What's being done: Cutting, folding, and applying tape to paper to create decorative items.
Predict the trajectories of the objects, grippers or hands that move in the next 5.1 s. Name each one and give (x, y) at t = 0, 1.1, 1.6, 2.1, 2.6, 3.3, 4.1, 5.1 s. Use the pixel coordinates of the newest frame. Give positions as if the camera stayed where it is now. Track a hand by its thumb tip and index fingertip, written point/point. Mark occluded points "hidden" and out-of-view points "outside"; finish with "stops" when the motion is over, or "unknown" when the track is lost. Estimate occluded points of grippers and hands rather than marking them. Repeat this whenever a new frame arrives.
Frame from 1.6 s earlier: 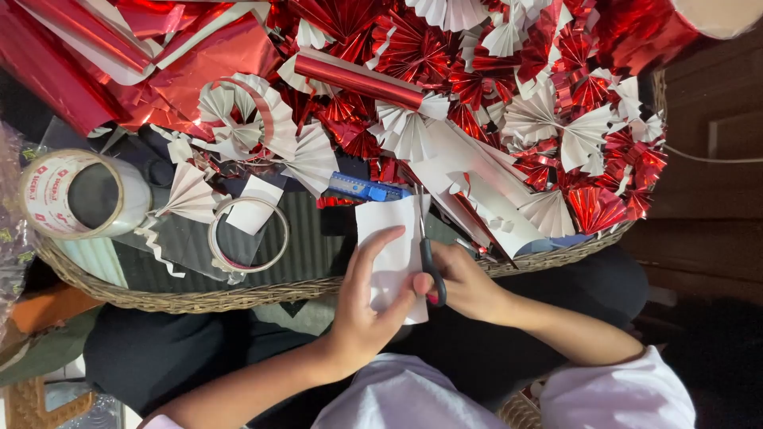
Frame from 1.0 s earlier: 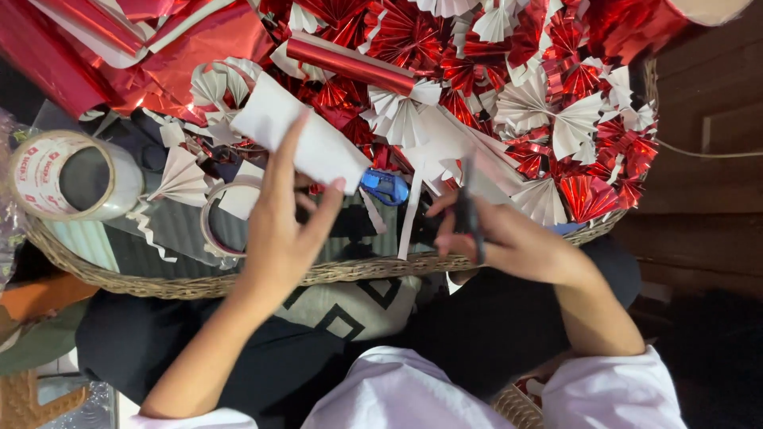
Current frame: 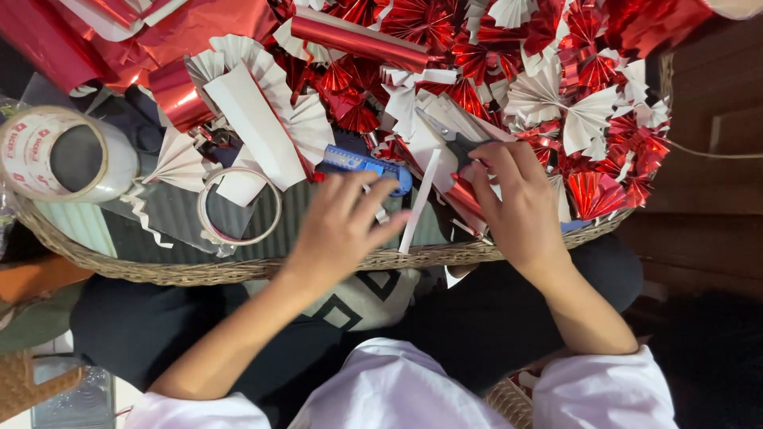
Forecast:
thin white paper strip: (420, 200) (387, 242) (408, 221) (379, 221) (388, 224) (406, 219) (414, 226) (384, 237)
left hand: (411, 216)/(401, 184) (414, 220)/(408, 199) (409, 224)/(405, 209) (403, 221)/(401, 204) (412, 223)/(411, 191) (404, 224)/(405, 209) (402, 224)/(413, 219) (412, 227)/(417, 216)
right hand: (480, 163)/(474, 154) (419, 217)/(421, 207) (414, 233)/(418, 220) (418, 222)/(419, 206) (423, 210)/(434, 201) (417, 226)/(415, 216) (420, 229)/(417, 225) (417, 229)/(420, 216)

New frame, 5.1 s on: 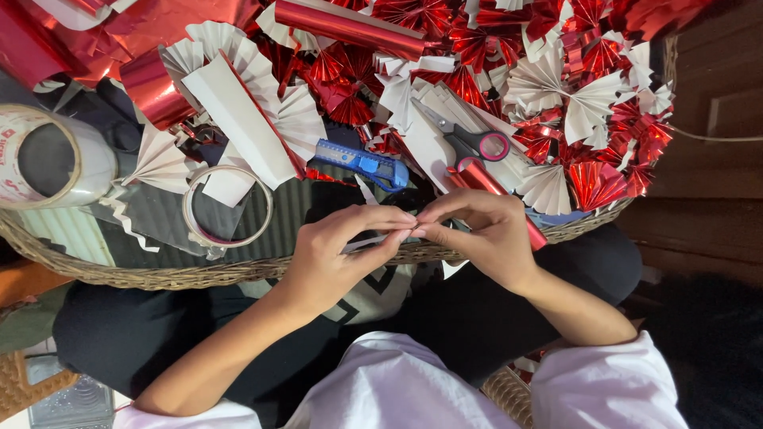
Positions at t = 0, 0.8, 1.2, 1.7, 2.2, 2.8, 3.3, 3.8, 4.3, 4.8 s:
thin white paper strip: (381, 240) (388, 257) (388, 256) (411, 224) (375, 232) (409, 222) (403, 219) (410, 228) (411, 234) (389, 244)
left hand: (412, 228)/(416, 218) (401, 240)/(396, 203) (407, 234)/(397, 195) (412, 235)/(398, 199) (398, 226)/(389, 202) (406, 231)/(389, 201) (402, 227)/(381, 199) (408, 234)/(396, 213) (405, 238)/(408, 224) (412, 255)/(401, 200)
right hand: (416, 228)/(419, 215) (411, 231)/(405, 225) (421, 220)/(418, 212) (424, 216)/(420, 207) (417, 233)/(409, 217) (418, 219)/(411, 219) (413, 231)/(412, 219) (416, 224)/(421, 209) (415, 233)/(423, 224) (418, 248)/(429, 235)

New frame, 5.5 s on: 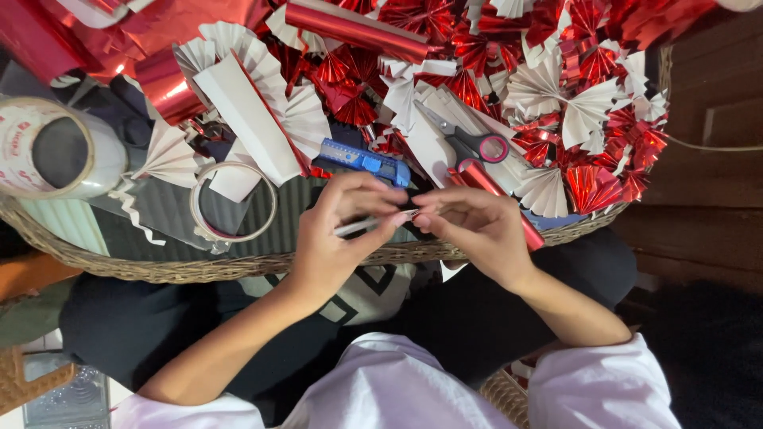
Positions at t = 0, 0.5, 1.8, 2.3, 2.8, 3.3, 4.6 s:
thin white paper strip: (376, 222) (414, 182) (401, 184) (410, 189) (405, 193) (413, 202) (414, 221)
left hand: (408, 221)/(387, 188) (404, 219)/(409, 213) stops
right hand: (417, 222)/(414, 202) (425, 220)/(424, 212) (419, 220)/(421, 210) (416, 220)/(419, 208) (416, 224)/(420, 215) stops

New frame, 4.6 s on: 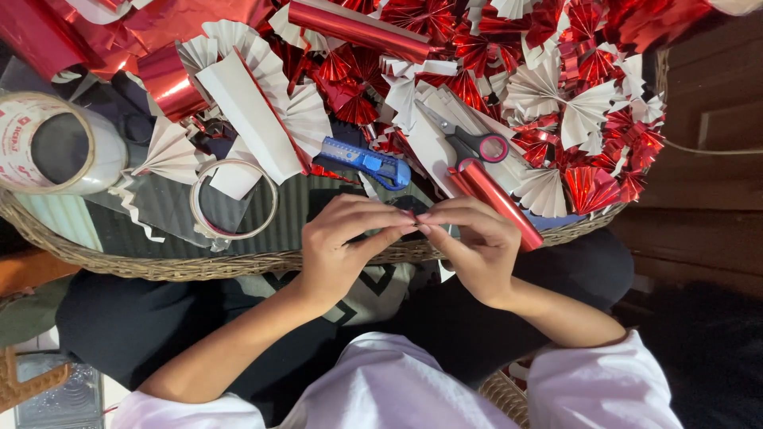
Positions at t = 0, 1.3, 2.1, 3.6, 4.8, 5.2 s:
red foil sheet with white back: (249, 118) (249, 118) (249, 118) (249, 118) (333, 190) (329, 189)
thin white paper strip: (416, 220) (402, 206) (403, 213) (395, 190) stops
left hand: (407, 228)/(411, 216) (395, 210)/(395, 202) (402, 221)/(403, 195) unknown
right hand: (420, 224)/(420, 217) (410, 213)/(406, 189) (410, 215)/(412, 205) (424, 210)/(418, 201) (344, 236)/(339, 228) (344, 264)/(342, 240)

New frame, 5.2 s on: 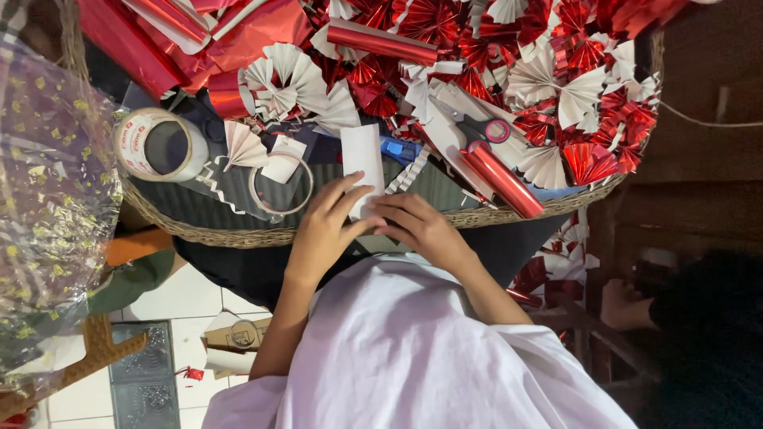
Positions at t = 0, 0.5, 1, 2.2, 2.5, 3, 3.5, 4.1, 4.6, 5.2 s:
red foil sheet with white back: (362, 170) (377, 161) (372, 164) (362, 160) (363, 160) (364, 162) (365, 160) (358, 155) (369, 169) (370, 161)
left hand: (378, 214)/(370, 189) (369, 211)/(373, 202) (357, 203)/(347, 209) (353, 201)/(337, 209) (353, 199)/(337, 208) (352, 196)/(336, 210) (351, 195)/(322, 203) (350, 196)/(337, 206) (346, 217)/(356, 208) (351, 200)/(356, 195)
right hand: (377, 228)/(374, 209) (396, 204)/(393, 199) (391, 202)/(390, 201) (384, 192)/(384, 193) (385, 192)/(380, 191) (387, 196)/(385, 193) (382, 193)/(368, 202) (414, 208)/(400, 205) (377, 212)/(377, 207) (379, 206)/(378, 199)

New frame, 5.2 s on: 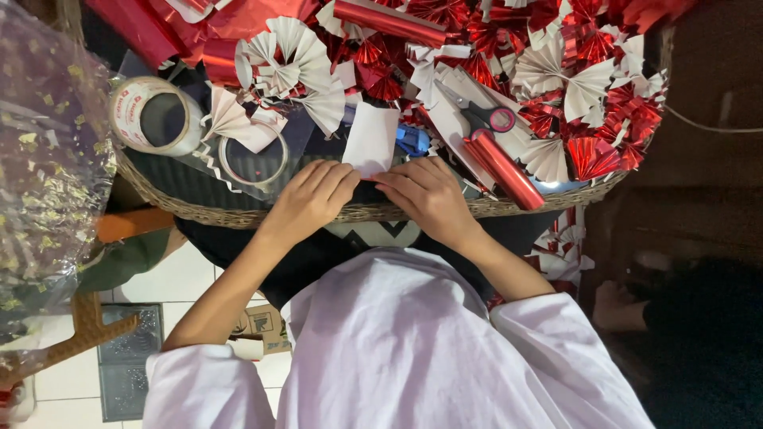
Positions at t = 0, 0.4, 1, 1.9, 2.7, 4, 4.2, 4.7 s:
red foil sheet with white back: (371, 141) (385, 219) (366, 211) (361, 217) (359, 170) (368, 234) (357, 201) (364, 207)
left hand: (350, 179)/(355, 174) (365, 197)/(373, 183) (348, 184)/(348, 185) (353, 181)/(356, 181) (349, 199)/(357, 201) (357, 210)/(356, 208) (350, 184)/(345, 181) (347, 183)/(346, 186)
right hand: (378, 185)/(377, 178) (409, 194)/(405, 185) (378, 180)/(381, 180) (371, 181)/(365, 177) (377, 196)/(377, 198) (385, 212)/(379, 203) (372, 182)/(369, 177) (371, 184)/(375, 182)

